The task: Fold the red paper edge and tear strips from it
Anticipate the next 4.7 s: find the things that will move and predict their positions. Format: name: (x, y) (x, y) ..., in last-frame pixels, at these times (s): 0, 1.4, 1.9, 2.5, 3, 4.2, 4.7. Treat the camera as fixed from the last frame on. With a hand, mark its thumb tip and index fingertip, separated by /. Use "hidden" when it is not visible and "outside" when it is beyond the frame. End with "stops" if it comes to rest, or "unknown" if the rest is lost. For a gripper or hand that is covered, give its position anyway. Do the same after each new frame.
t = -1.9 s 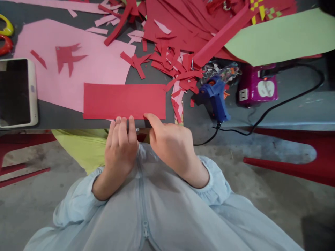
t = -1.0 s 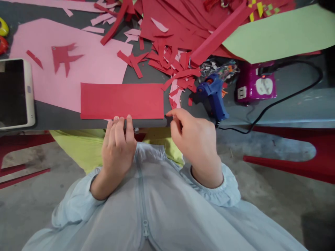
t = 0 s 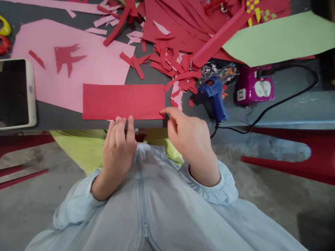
left hand: (131, 137)/(132, 117) (128, 140)/(129, 121) (101, 137)/(94, 120) (153, 140)/(154, 122) (134, 138)/(127, 120) (99, 140)/(89, 119) (86, 141)/(80, 121)
right hand: (173, 120)/(162, 114) (162, 122)/(164, 113) (162, 122)/(166, 114) (163, 123)/(164, 113) (162, 127)/(165, 114) stops

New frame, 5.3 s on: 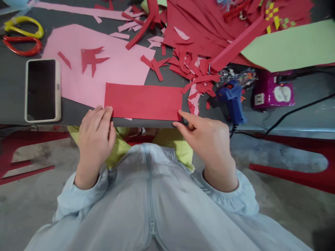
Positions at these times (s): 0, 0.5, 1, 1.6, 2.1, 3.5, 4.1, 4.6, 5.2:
left hand: (112, 126)/(113, 107) (112, 128)/(116, 112) (111, 129)/(118, 120) (112, 130)/(119, 122) (117, 138)/(123, 127) (116, 140)/(122, 127) (113, 138)/(108, 121) (129, 143)/(123, 126) (128, 142)/(122, 125)
right hand: (178, 123)/(179, 114) (177, 122)/(178, 119) (176, 122)/(179, 117) (154, 126)/(151, 117) (161, 127)/(154, 127) (172, 134)/(166, 131) (124, 120)/(131, 121) (127, 118)/(132, 121) (127, 118)/(132, 120)

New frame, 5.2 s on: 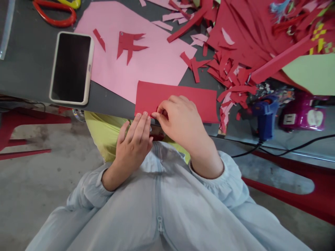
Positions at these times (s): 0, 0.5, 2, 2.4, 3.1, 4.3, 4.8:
left hand: (150, 137)/(153, 118) (150, 136)/(151, 116) (159, 135)/(154, 115) (159, 134)/(154, 114) (155, 133)/(169, 117) (156, 136)/(153, 114) (156, 134)/(152, 110)
right hand: (155, 112)/(158, 115) (154, 113)/(157, 115) (181, 113)/(184, 121) (180, 114)/(184, 121) (181, 114)/(184, 119) (184, 112)/(187, 118) (195, 148)/(193, 153)

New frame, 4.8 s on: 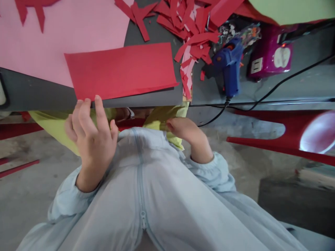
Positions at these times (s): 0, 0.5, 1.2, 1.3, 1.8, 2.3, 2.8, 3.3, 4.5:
left hand: (115, 123)/(100, 97) (115, 122)/(99, 95) (116, 122)/(100, 96) (116, 123)/(100, 95) (116, 123)/(100, 96) (116, 124)/(105, 100) (113, 124)/(92, 102) (111, 121)/(115, 98) (122, 119)/(131, 95)
right hand: (170, 125)/(170, 131) (166, 112)/(159, 111) (170, 120)/(168, 121) (166, 120)/(166, 121) (152, 122)/(150, 121) (137, 96)/(135, 93) (132, 89)/(140, 95) (131, 89)/(140, 95) (144, 91)/(150, 97)

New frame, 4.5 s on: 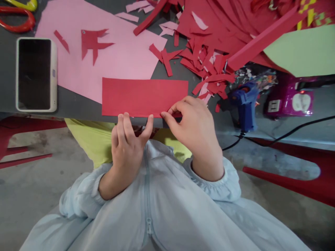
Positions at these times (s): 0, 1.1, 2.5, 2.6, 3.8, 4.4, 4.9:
left hand: (140, 133)/(153, 116) (149, 134)/(158, 114) (153, 131)/(175, 115) (152, 131)/(172, 116) (152, 130)/(178, 115) (152, 130)/(179, 114) (149, 131)/(176, 115)
right hand: (164, 113)/(168, 118) (174, 109)/(178, 117) (183, 117)/(182, 112) (178, 113)/(182, 116) (183, 129)/(171, 114) (193, 134)/(182, 116) (185, 134)/(175, 117)

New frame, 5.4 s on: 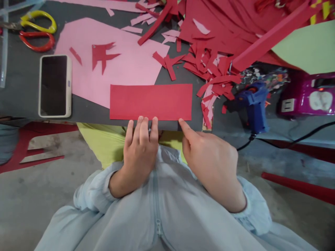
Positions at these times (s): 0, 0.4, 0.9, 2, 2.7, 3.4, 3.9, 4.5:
left hand: (152, 137)/(159, 119) (135, 137)/(133, 117) (131, 136)/(132, 117) (131, 137)/(140, 118) (131, 136)/(136, 117) (170, 133)/(182, 118) (158, 134)/(172, 118) (131, 135)/(145, 119)
right hand: (190, 137)/(182, 122) (191, 138)/(182, 121) (181, 136)/(172, 120) (176, 136)/(166, 119) (198, 137)/(187, 119) stops

